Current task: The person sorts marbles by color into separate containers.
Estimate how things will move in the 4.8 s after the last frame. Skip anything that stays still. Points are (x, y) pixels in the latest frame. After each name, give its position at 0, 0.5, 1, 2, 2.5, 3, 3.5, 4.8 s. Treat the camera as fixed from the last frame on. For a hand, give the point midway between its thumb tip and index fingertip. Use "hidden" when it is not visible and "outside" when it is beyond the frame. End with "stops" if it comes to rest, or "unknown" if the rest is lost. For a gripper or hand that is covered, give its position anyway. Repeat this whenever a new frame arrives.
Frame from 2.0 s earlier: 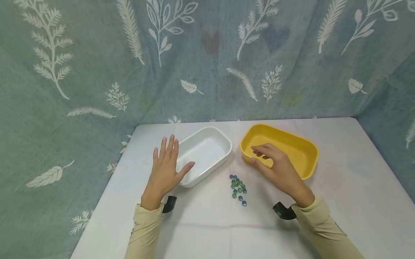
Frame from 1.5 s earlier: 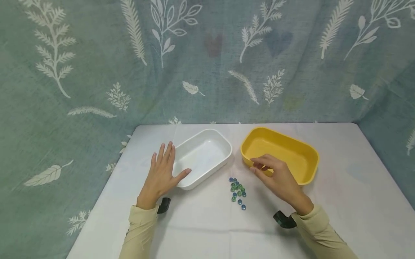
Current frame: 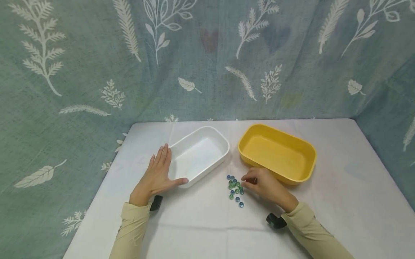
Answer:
green glass marble: (241, 187) (241, 187) (241, 188) (241, 187) (241, 176) (236, 161) (230, 150) (198, 141)
right hand: (233, 183) (233, 187) (232, 187) (235, 187) (234, 178) (228, 162) (223, 152) (191, 141)

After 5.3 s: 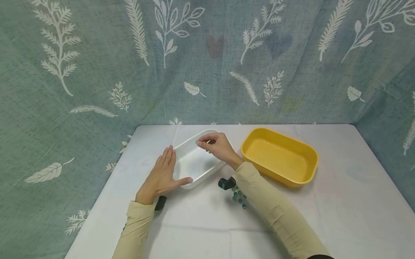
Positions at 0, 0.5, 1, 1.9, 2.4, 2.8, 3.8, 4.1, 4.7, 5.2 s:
green glass marble: (197, 142) (195, 147) (197, 157) hidden hidden hidden hidden hidden hidden hidden
right hand: (190, 143) (188, 147) (188, 148) (196, 144) (209, 148) (217, 156) (237, 172) (237, 177) (236, 183) (235, 186)

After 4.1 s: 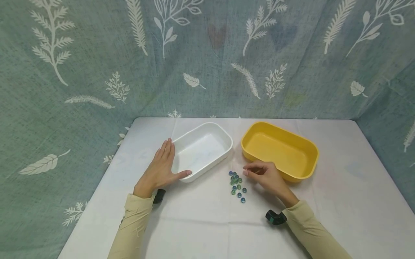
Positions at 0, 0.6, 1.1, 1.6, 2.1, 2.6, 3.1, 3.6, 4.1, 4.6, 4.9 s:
green glass marble: (240, 180) (240, 180) (240, 180) (241, 179) (241, 180) (241, 177) (241, 169) (240, 160) (235, 154) (232, 148) (227, 146)
right hand: (236, 171) (235, 177) (234, 180) (232, 180) (233, 181) (233, 178) (233, 170) (230, 161) (227, 155) (223, 150) (218, 147)

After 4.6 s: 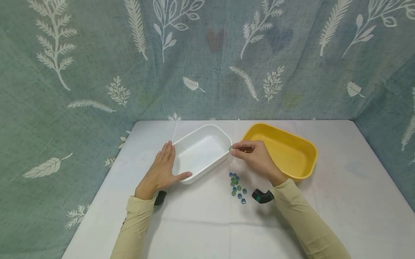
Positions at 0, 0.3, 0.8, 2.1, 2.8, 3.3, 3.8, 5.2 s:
green glass marble: (231, 149) (226, 146) (215, 144) (198, 146) (195, 150) (196, 170) (196, 170) hidden
right hand: (223, 151) (217, 148) (207, 145) (191, 147) (188, 150) (192, 147) (207, 150) (235, 176)

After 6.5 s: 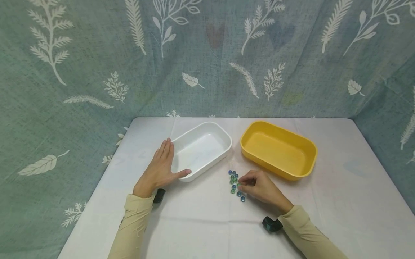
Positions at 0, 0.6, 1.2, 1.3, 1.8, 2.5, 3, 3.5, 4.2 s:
green glass marble: (238, 185) (238, 184) (238, 183) (238, 182) (242, 174) (239, 162) (235, 155) (228, 149) (219, 144)
right hand: (230, 186) (230, 186) (230, 185) (231, 184) (233, 175) (230, 163) (226, 155) (220, 150) (211, 143)

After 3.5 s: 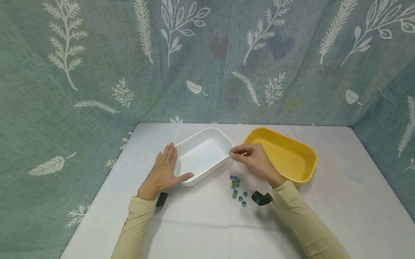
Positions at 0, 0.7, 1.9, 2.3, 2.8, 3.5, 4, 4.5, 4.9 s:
green glass marble: (231, 153) (222, 147) (207, 143) (205, 144) (202, 146) (182, 162) stops
right hand: (222, 154) (214, 148) (200, 143) (198, 145) (195, 146) (196, 145) (207, 149) (218, 159) (226, 166)

